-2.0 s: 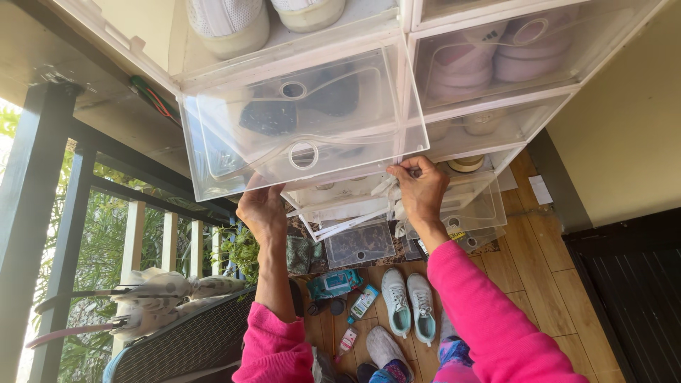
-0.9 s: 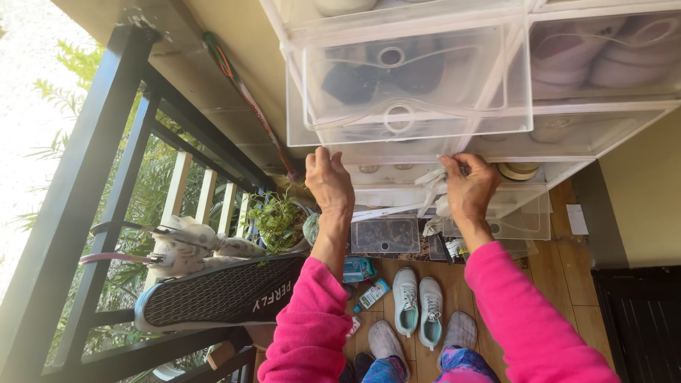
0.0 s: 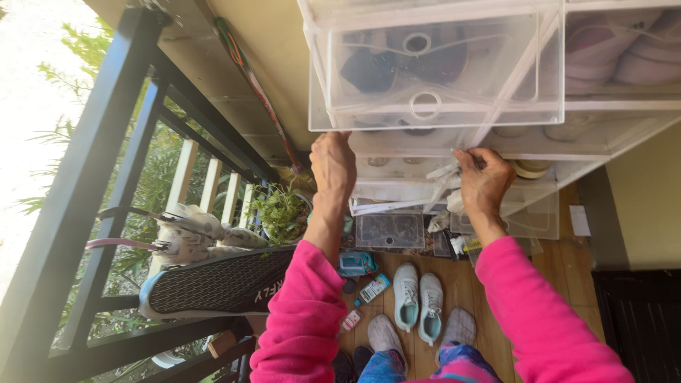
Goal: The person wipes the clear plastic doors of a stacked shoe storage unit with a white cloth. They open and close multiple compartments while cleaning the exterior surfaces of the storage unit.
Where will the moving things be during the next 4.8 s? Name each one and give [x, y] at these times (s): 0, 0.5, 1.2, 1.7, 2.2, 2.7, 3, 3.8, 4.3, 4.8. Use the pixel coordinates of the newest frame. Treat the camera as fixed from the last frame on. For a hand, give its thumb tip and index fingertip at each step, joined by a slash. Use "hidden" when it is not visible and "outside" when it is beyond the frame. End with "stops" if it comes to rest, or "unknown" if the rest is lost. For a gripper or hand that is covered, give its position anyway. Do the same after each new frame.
white cloth: [448, 186] [453, 182] [455, 185] [457, 178] [453, 181] [453, 183] [461, 180] outside outside outside
clear plastic door with ring hole: [436, 70] [436, 70] [436, 70] [436, 70] [436, 70] [436, 70] [436, 70] outside outside outside
left hand: [343, 134]/[344, 134] [353, 144]/[339, 144] [359, 147]/[333, 130] [347, 148]/[337, 135] [339, 152]/[338, 132] [339, 153]/[336, 140] [337, 135]/[306, 115] outside outside outside
right hand: [459, 151]/[465, 153] [464, 150]/[469, 150] [461, 154]/[467, 154] [460, 150]/[470, 154] [458, 152]/[467, 153] [458, 156]/[469, 160] [466, 146]/[477, 147] outside outside outside

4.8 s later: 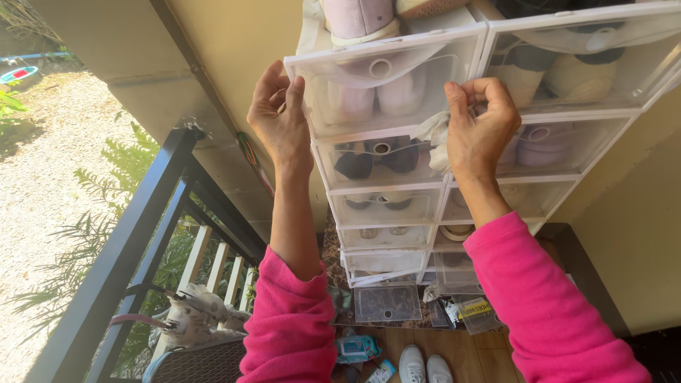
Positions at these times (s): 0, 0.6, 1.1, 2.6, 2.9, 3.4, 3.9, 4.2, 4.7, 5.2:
white cloth: [434, 138] [450, 188] [520, 289] [438, 267] [462, 286] [443, 272] [439, 258] [453, 268] [478, 286] [504, 305]
clear plastic door with ring hole: [455, 272] [455, 272] [455, 272] [494, 280] [489, 279] [491, 281] [490, 281] [484, 284] stops
left hand: [300, 80]/[288, 65] [363, 126]/[347, 128] [407, 217]/[404, 212] [436, 294]/[435, 284] [439, 296]/[439, 286] [435, 295]/[435, 284] stops
right hand: [451, 83]/[463, 95] [470, 147]/[474, 153] [539, 246]/[538, 255] [450, 291]/[441, 274] [459, 287]/[469, 265] [454, 296]/[445, 278] [452, 276]/[444, 262] [492, 276]/[483, 260] [486, 280]/[474, 260] [508, 320]/[501, 304]

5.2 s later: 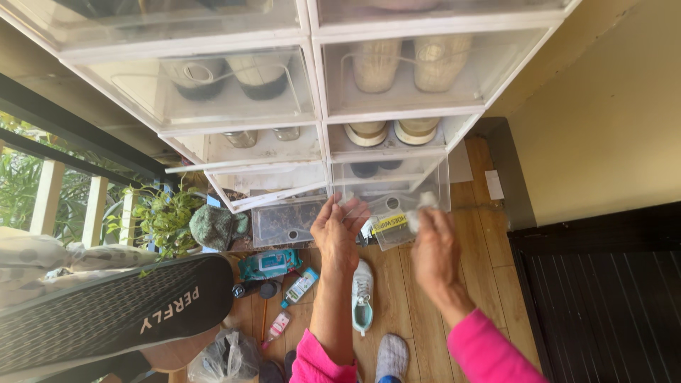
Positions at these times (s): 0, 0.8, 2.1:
white cloth: [421, 211] [340, 156] [440, 183]
right hand: [424, 228]/[417, 209] [340, 180]/[339, 161] [453, 196]/[448, 190]

